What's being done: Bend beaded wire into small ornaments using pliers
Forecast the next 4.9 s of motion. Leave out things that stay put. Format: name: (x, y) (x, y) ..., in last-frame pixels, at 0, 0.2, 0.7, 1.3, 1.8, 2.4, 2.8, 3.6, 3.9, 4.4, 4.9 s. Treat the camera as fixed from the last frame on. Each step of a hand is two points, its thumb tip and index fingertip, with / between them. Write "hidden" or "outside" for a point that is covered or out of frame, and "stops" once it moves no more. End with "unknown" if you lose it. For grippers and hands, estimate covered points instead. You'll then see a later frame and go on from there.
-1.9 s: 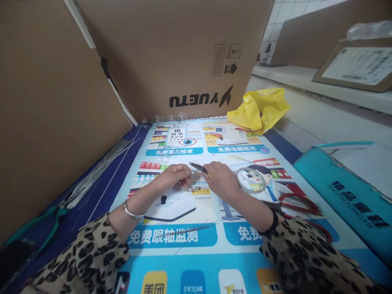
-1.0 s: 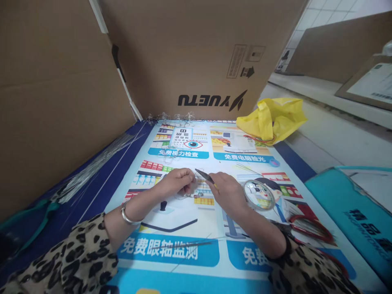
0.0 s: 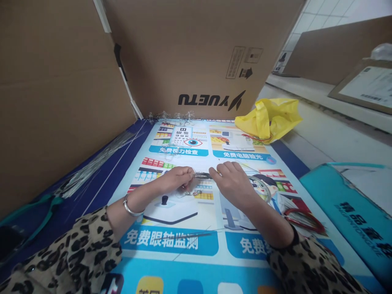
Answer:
right hand: (217, 175)/(211, 171) (217, 175)/(211, 172) (217, 176)/(214, 178) (220, 176)/(213, 174) (218, 177)/(212, 173) (217, 177)/(212, 174) (217, 178)/(212, 174) (218, 177)/(214, 177) (218, 176)/(215, 176) (214, 181)/(211, 179) (219, 177)/(215, 176)

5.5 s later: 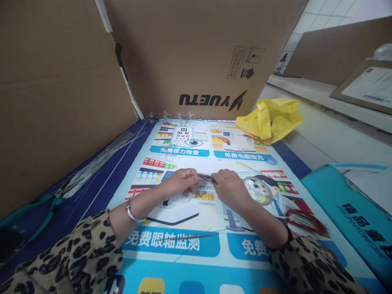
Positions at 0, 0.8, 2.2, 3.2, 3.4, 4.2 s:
left hand: (200, 179)/(194, 184) (201, 183)/(196, 185) (197, 173)/(194, 177) stops

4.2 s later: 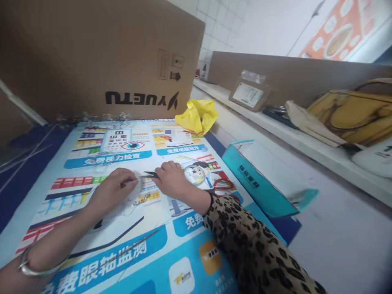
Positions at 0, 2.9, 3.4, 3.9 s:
yellow-handled pliers: (157, 175) (141, 188) stops
looped beaded wire ornament: (135, 194) (129, 208) hidden hidden
left hand: (137, 181)/(137, 182) (120, 169)/(119, 153) unknown

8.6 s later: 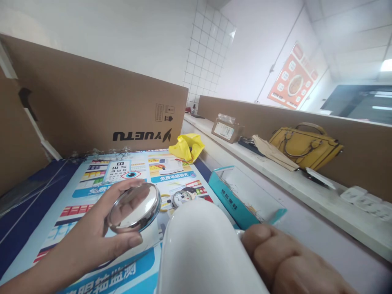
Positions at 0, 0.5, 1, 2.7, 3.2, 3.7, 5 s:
white ceramic mug: hidden (200, 252) (208, 243) hidden hidden hidden hidden
round mirrored mug lid: (135, 208) (150, 205) (190, 212) hidden hidden hidden hidden
left hand: (143, 225)/(136, 184) (159, 225)/(152, 183) (198, 234)/(192, 194) (121, 224)/(125, 210) (114, 223)/(117, 217) (118, 231)/(123, 228) (125, 248)/(125, 258)

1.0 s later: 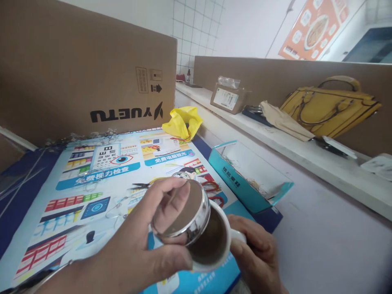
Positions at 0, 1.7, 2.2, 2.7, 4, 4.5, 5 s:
thin silver wire piece: hidden hidden hidden hidden (133, 242) (127, 208) (126, 173)
left hand: (191, 246)/(184, 185) (105, 221)/(112, 203) (100, 219)/(107, 209) (108, 224)/(116, 219) (118, 242)/(121, 249) (115, 215)/(115, 220) (119, 181)/(121, 184)

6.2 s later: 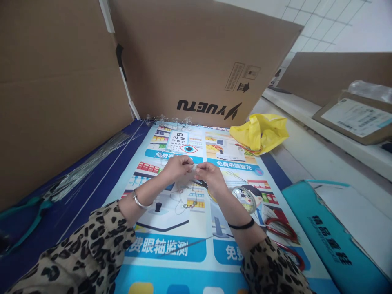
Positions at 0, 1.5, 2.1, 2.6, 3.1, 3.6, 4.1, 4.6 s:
yellow-handled pliers: (204, 185) (208, 187) (207, 182) (203, 177) (203, 176) (202, 178) (201, 179) (204, 181)
thin silver wire piece: (194, 168) (189, 167) (191, 168) (190, 169) (190, 172) stops
left hand: (192, 167)/(193, 168) (189, 160)/(186, 162) (190, 160)/(187, 163) (189, 160)/(186, 161) (191, 165)/(189, 166) stops
right hand: (196, 169)/(198, 169) (209, 194)/(207, 183) (204, 184)/(208, 182) (202, 181)/(205, 177) (203, 182)/(204, 173) (203, 183)/(202, 174) (204, 183)/(202, 175) (202, 184)/(205, 181)

